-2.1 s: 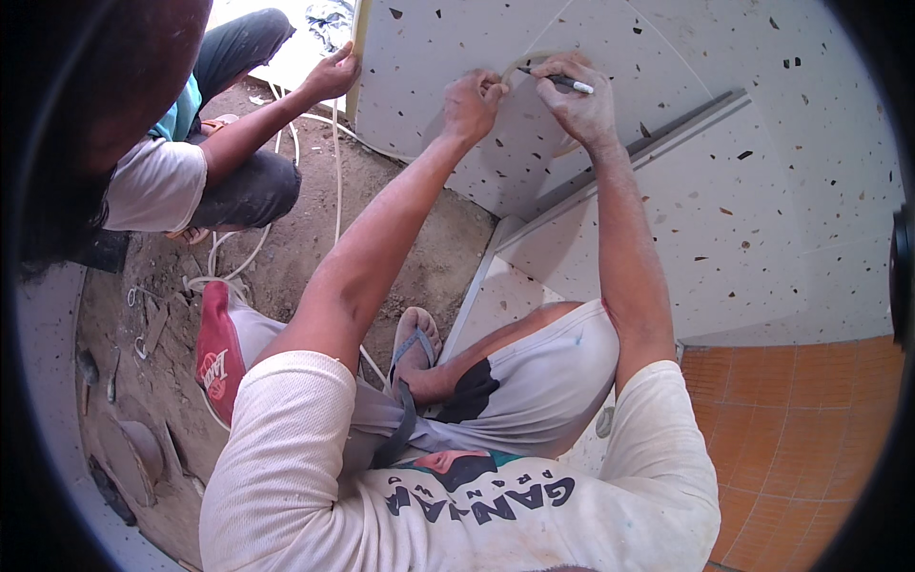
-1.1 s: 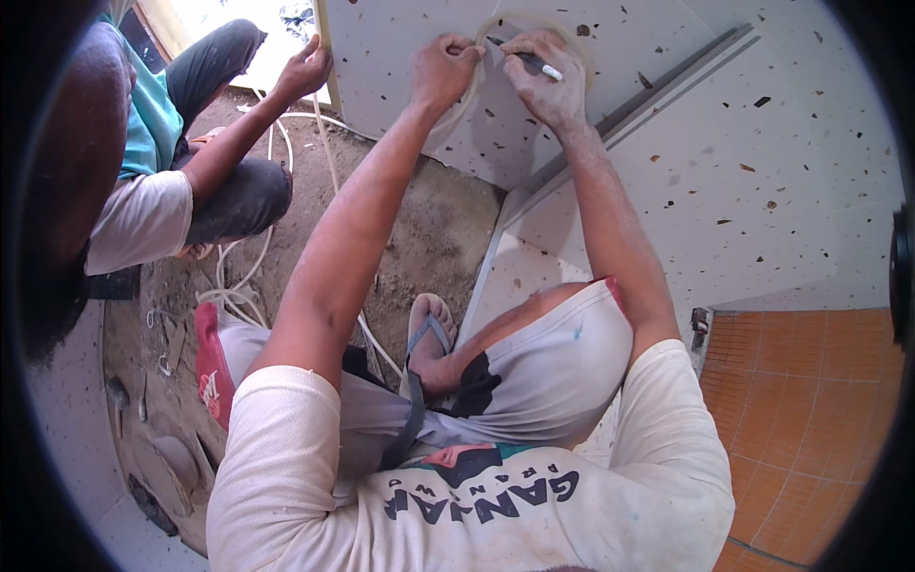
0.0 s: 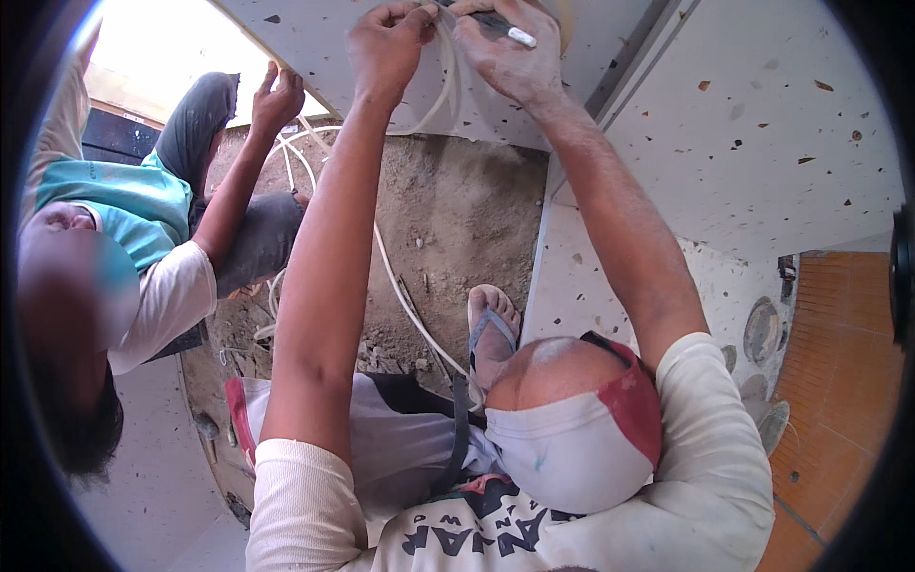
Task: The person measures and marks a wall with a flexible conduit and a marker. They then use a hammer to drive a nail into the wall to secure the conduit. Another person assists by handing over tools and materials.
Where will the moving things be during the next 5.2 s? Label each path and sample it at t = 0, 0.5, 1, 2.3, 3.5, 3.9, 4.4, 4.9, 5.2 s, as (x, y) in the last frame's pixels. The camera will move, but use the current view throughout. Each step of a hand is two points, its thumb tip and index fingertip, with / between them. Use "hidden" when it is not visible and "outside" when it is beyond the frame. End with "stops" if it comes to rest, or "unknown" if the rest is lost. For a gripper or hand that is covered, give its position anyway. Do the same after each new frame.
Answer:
black marker with white end: (495, 24) (496, 25) (494, 25) (491, 25) (495, 26) (491, 27) (504, 30) (509, 15) outside
right hand: (463, 13)/(461, 7) (462, 16)/(461, 5) (462, 17)/(456, 5) (457, 16)/(452, 3) (459, 19)/(459, 10) (455, 19)/(455, 9) (464, 20)/(466, 11) (471, 12)/outside outside

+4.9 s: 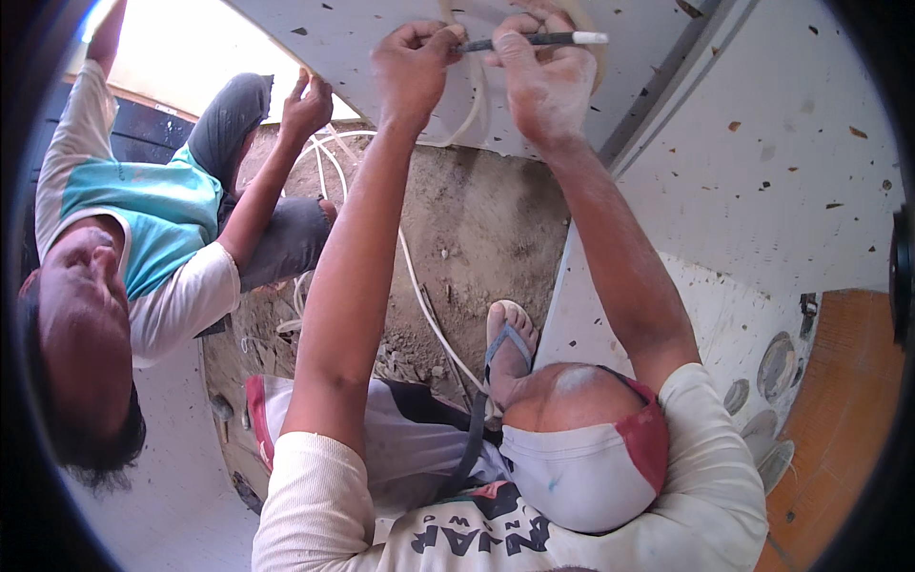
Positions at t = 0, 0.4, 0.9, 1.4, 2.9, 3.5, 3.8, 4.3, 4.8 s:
translucent flexible tube: (478, 86) (475, 70) (430, 44) (293, 392) (326, 570) (359, 555) (384, 569) (373, 569) (372, 571)
black marker with white end: (535, 40) (542, 5) (512, 29) (202, 364) (292, 553) outside (342, 561) (346, 455) (326, 497)
left hand: (457, 27)/(454, 34) (468, 33)/(464, 37) (446, 83)/(436, 79) (209, 373)/(200, 342) outside outside outside stops
right hand: (495, 37)/(504, 15) outside outside (172, 380)/(161, 347) (303, 564)/(300, 549) outside/(351, 570) (348, 564)/(342, 554) (354, 464)/(348, 448) (339, 505)/(334, 492)

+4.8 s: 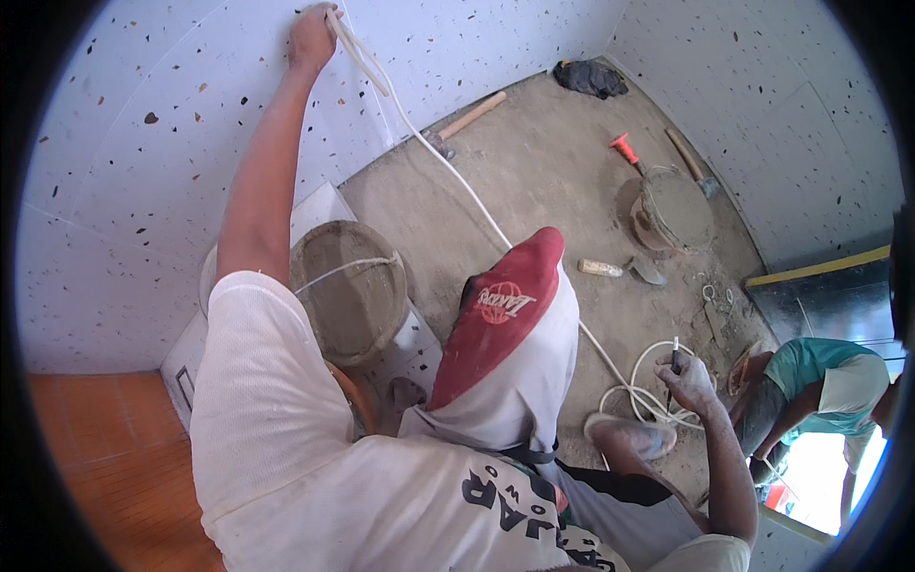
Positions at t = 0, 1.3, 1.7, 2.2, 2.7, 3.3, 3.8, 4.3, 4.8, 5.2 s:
translucent flexible tube: (465, 186) (356, 52) (352, 41) stops
black marker with white end: (675, 363) (384, 72) (374, 77) (375, 78) (381, 72) (389, 58) stops
left hand: (342, 10)/(336, 6) (346, 13)/(335, 13) outside/(338, 1) (337, 21)/(338, 9) (336, 23)/(341, 13) (340, 28)/(338, 13) stops
right hand: (663, 371)/(667, 368) (370, 72)/(375, 79) (360, 73)/(364, 82) (361, 73)/(366, 81) (367, 62)/(368, 74) (393, 43)/(377, 54) (379, 54)/(379, 50) (381, 50)/(377, 48) stops

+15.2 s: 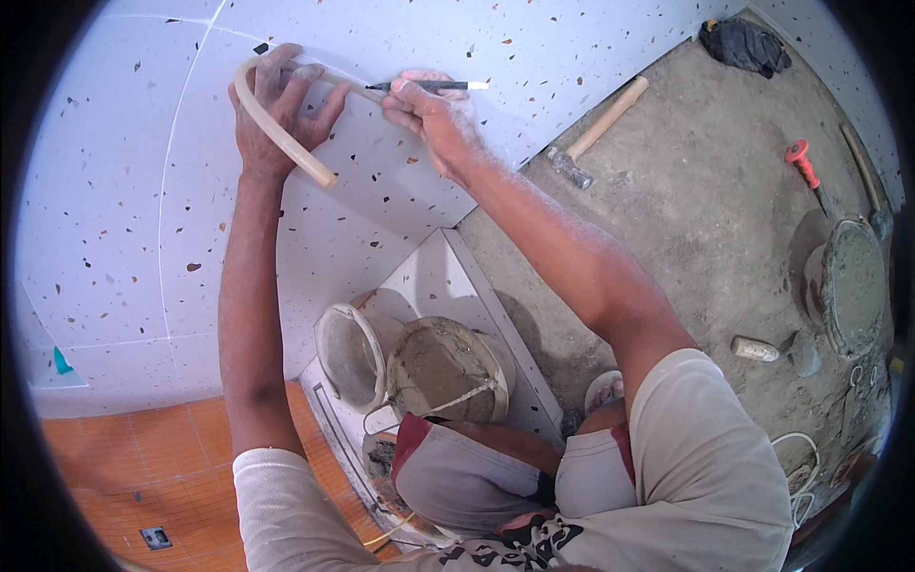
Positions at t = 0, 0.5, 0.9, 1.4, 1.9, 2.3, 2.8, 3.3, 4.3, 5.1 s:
translucent flexible tube: (360, 90) (361, 90) (358, 92) (357, 97) (416, 131) (502, 230) (717, 494) hidden (834, 393) (826, 430)
black marker with white end: (427, 86) (427, 85) (425, 86) (422, 88) (475, 74) (728, 220) hidden hidden hidden hidden
left hand: (337, 88)/(316, 70) (338, 90)/(316, 70) (336, 90)/(315, 70) (334, 93)/(315, 70) (325, 92)/(313, 67) (328, 62)/(316, 41) unknown
right hand: (399, 83)/(402, 82) (399, 84)/(402, 81) (397, 84)/(400, 82) (391, 89)/(395, 85) (443, 75)/(446, 73) (687, 232)/(679, 224) unknown

